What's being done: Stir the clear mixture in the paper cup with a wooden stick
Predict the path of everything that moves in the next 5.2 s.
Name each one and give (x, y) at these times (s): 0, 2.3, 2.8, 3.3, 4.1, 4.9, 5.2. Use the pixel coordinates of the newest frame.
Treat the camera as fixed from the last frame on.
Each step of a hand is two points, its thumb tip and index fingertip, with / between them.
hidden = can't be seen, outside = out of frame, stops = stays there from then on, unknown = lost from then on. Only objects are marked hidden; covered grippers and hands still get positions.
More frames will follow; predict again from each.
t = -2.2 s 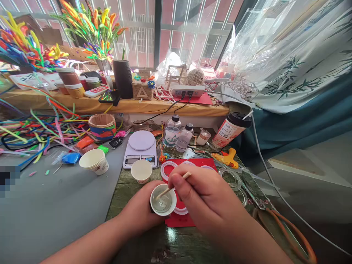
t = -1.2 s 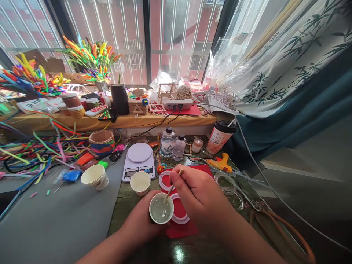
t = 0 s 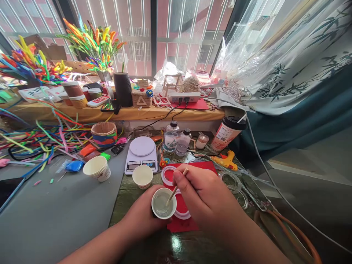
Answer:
wooden stirring stick: (177, 188) (171, 188) (170, 193) (172, 193) (166, 191) (173, 184) (174, 191)
white paper cup of clear mixture: (164, 204) (160, 210) (161, 213) (159, 215) (160, 210) stops
left hand: (170, 220)/(170, 194) (163, 232)/(163, 207) (163, 237)/(165, 208) (162, 235)/(164, 214) (164, 231)/(166, 207) (164, 229)/(166, 205) (166, 229)/(168, 205)
right hand: (174, 171)/(183, 194) (170, 177)/(174, 200) (170, 176)/(174, 200) (169, 174)/(178, 198) (167, 178)/(173, 200) (173, 171)/(180, 193) (173, 174)/(181, 197)

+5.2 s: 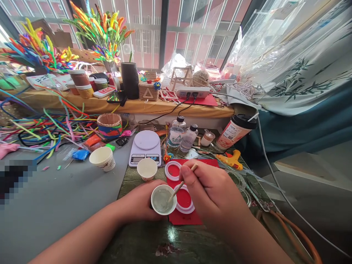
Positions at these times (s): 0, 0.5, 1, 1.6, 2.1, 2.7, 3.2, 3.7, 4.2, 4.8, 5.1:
right hand: (181, 167)/(188, 190) (180, 167)/(186, 190) (180, 166)/(184, 189) (179, 169)/(184, 192) (179, 169)/(186, 192) (181, 165)/(188, 188) (175, 172)/(180, 194) (181, 166)/(187, 189) (181, 169)/(190, 193) (181, 168)/(187, 191) (180, 169)/(187, 193)

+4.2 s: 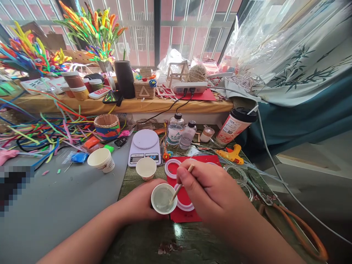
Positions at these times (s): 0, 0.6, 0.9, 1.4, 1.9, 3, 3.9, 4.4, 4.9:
wooden stirring stick: (181, 185) (180, 182) (180, 185) (178, 185) (177, 183) (180, 178) (175, 183) (180, 177) (181, 180)
right hand: (178, 167)/(188, 192) (179, 167)/(185, 190) (177, 168)/(185, 192) (177, 167)/(183, 190) (178, 166)/(185, 190) (179, 166)/(186, 189) (174, 170)/(181, 192) (179, 165)/(185, 188) (178, 165)/(184, 188)

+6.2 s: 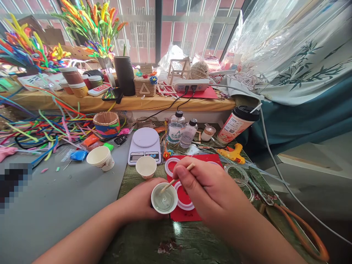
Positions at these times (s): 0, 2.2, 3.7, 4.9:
wooden stirring stick: (177, 179) (184, 179) (179, 188) (176, 189)
right hand: (178, 164)/(182, 187) (180, 164)/(191, 189) (175, 171)/(185, 197) (175, 172)/(183, 197)

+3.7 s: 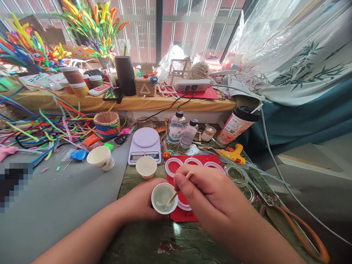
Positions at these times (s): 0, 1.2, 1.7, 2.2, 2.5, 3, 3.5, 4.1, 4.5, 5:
wooden stirring stick: (179, 188) (177, 190) (181, 176) (180, 187) (182, 183) (181, 175) (182, 183) (181, 185) (177, 179) (182, 184)
right hand: (175, 172)/(185, 198) (175, 172)/(183, 197) (179, 165)/(187, 190) (176, 170)/(186, 196) (178, 167)/(187, 192) (180, 163)/(188, 187) (180, 167)/(192, 194) (179, 167)/(188, 192) stops

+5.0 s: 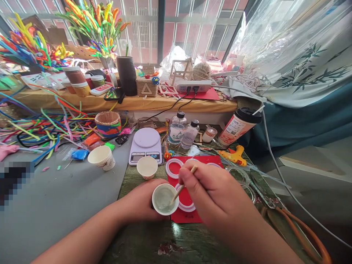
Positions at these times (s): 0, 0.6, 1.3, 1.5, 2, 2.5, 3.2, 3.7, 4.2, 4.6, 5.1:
wooden stirring stick: (184, 185) (181, 189) (184, 176) (184, 184) (181, 184) (179, 183) (184, 177) (185, 181) (191, 170) (200, 189) (217, 192)
left hand: (171, 219)/(172, 197) (170, 218)/(172, 197) (171, 219)/(172, 197) (172, 218)/(172, 197) (171, 218)/(172, 197) (171, 218)/(173, 197) (170, 218)/(172, 198) (170, 218)/(172, 198) (170, 219)/(171, 197) (170, 212)/(172, 191) (170, 213)/(171, 190)
right hand: (179, 168)/(189, 195) (179, 171)/(189, 197) (183, 165)/(192, 190) (181, 167)/(193, 194) (182, 165)/(191, 192) (181, 167)/(189, 193) (182, 164)/(189, 189) (183, 163)/(192, 187) (198, 146)/(197, 164) (224, 169)/(217, 180) (261, 186)/(249, 193)

